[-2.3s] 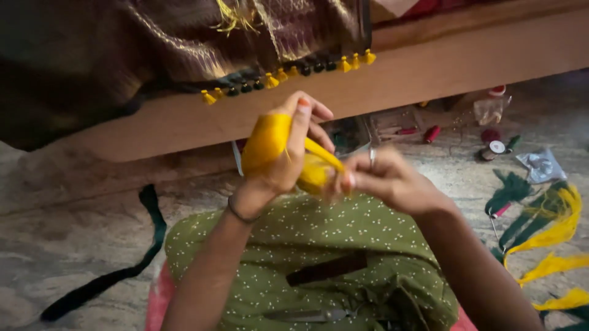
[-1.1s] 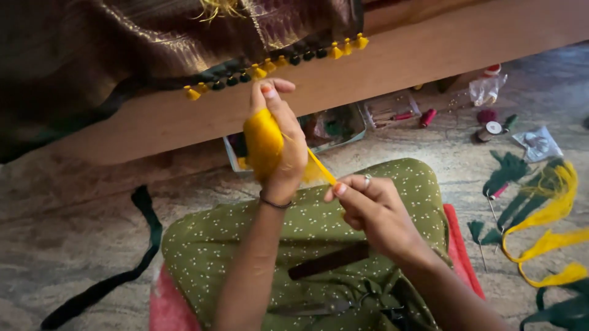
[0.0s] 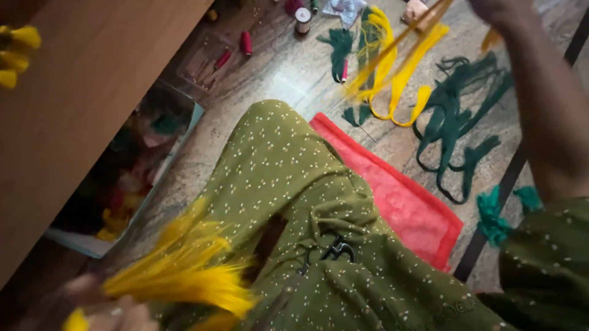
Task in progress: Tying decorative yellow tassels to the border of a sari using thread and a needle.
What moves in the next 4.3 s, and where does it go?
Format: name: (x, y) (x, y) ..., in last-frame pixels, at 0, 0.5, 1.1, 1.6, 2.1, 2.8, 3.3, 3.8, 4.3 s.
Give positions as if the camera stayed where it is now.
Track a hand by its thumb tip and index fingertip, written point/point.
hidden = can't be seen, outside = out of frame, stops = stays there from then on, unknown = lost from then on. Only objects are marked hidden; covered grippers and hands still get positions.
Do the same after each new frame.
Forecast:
thick yellow thread bundle: hidden hidden (149, 277) outside outside outside outside outside outside
thin yellow thread strand: hidden (431, 72) (412, 105) (343, 193) stops

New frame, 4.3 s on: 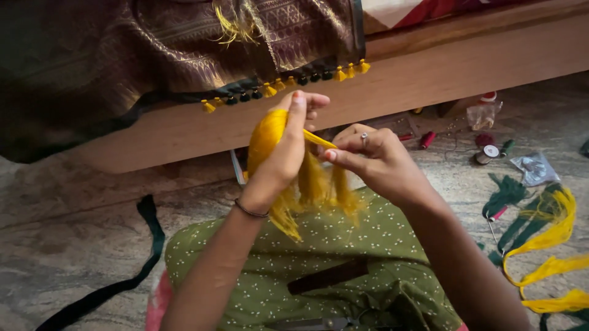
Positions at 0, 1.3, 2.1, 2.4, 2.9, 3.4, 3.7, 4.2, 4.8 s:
thick yellow thread bundle: (271, 140) (247, 158) (275, 166) (274, 152) (264, 129) (264, 124) (265, 123) (268, 131) (269, 145)
left hand: (298, 93)/(325, 100) (268, 105)/(274, 100) (302, 117)/(306, 111) (306, 105)/(309, 96) (301, 79)/(312, 92) (296, 75)/(316, 93) (295, 77)/(315, 94) (292, 90)/(304, 95) (314, 111)/(323, 92)
right hand: (330, 156)/(326, 155) (320, 185)/(311, 187) (333, 183)/(330, 168) (320, 163)/(320, 157) (323, 155)/(321, 147) (326, 153)/(322, 148) (327, 152)/(324, 150) (330, 150)/(327, 150) (368, 181)/(362, 174)

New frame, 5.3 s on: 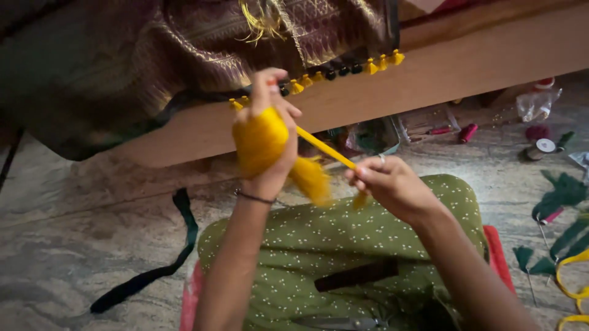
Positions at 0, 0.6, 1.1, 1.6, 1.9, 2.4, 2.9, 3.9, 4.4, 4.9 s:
thick yellow thread bundle: (261, 141) (298, 165) (299, 165) (317, 163) (339, 143) (327, 119) (321, 115) (316, 121) (326, 144) (298, 166)
left hand: (279, 93)/(288, 78) (316, 118)/(321, 110) (314, 123)/(325, 128) (341, 118)/(352, 128) (386, 102)/(386, 101) (371, 74)/(382, 87) (369, 68)/(378, 83) (360, 73)/(385, 75) (379, 119)/(386, 101) (314, 123)/(337, 125)
right hand: (360, 174)/(352, 176) (374, 177)/(366, 161) (347, 194)/(335, 201) (369, 195)/(357, 204) (368, 171)/(366, 162) (380, 152)/(378, 142) (379, 150)/(375, 139) (405, 181)/(398, 170) (369, 159)/(360, 146) (360, 186)/(350, 191)

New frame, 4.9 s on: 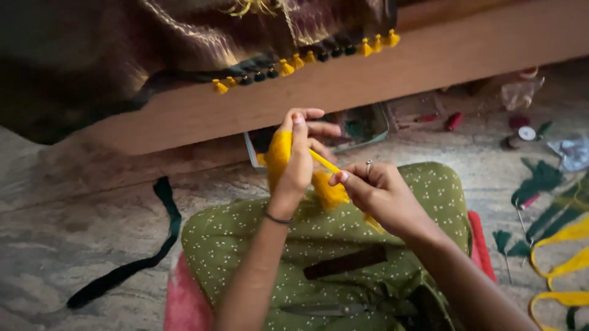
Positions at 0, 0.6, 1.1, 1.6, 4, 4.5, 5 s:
thick yellow thread bundle: (280, 158) (286, 162) (313, 154) (287, 161) (120, 307) (144, 298) (131, 287)
left hand: (295, 113)/(319, 114) (298, 115)/(322, 115) (366, 117)/(368, 96) (318, 109)/(335, 105) (156, 295)/(143, 295) (152, 297)/(147, 299) (121, 304)/(111, 304)
right hand: (344, 178)/(334, 183) (355, 180)/(347, 190) (350, 154)/(342, 155) (346, 165)/(337, 183) unknown

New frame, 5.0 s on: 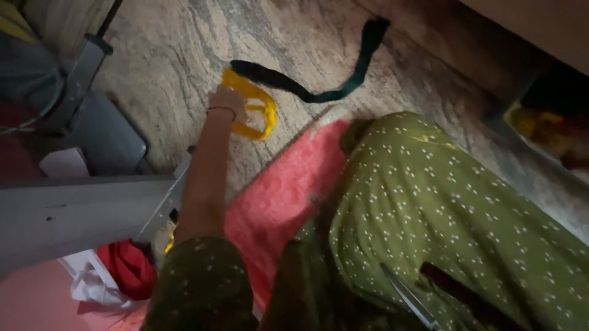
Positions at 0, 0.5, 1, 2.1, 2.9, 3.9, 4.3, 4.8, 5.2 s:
thick yellow thread bundle: (258, 99) (265, 115) stops
left hand: (242, 105)/(236, 98) outside outside outside outside outside outside outside outside

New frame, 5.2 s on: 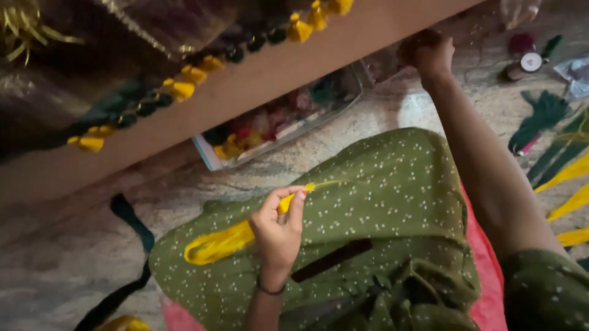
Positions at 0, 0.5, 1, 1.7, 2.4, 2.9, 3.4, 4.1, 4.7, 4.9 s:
thin yellow thread strand: (223, 242) (210, 231) (219, 226) (226, 231) (232, 232) (228, 237) (233, 238) stops
silver sewing needle: hidden (404, 87) (344, 206) (329, 216) (340, 225) (306, 231) (302, 232) (299, 234) (301, 221) (302, 219)
left hand: (300, 195)/(300, 192) (260, 203)/(260, 199) (280, 211)/(281, 208) (298, 229)/(301, 227) (306, 234)/(307, 230) (291, 232)/(294, 229) (283, 236)/(286, 233) (283, 235)/(289, 228) (294, 227)/(301, 222) (286, 224)/(299, 221)
right hand: (413, 47)/(412, 37) (425, 79)/(431, 83) (351, 204)/(350, 193) (327, 221)/(328, 216) (334, 227)/(336, 226) (317, 233)/(321, 234) (314, 234)/(314, 234) (311, 239)/(312, 237) (306, 229)/(302, 228) (315, 226)/(316, 220)

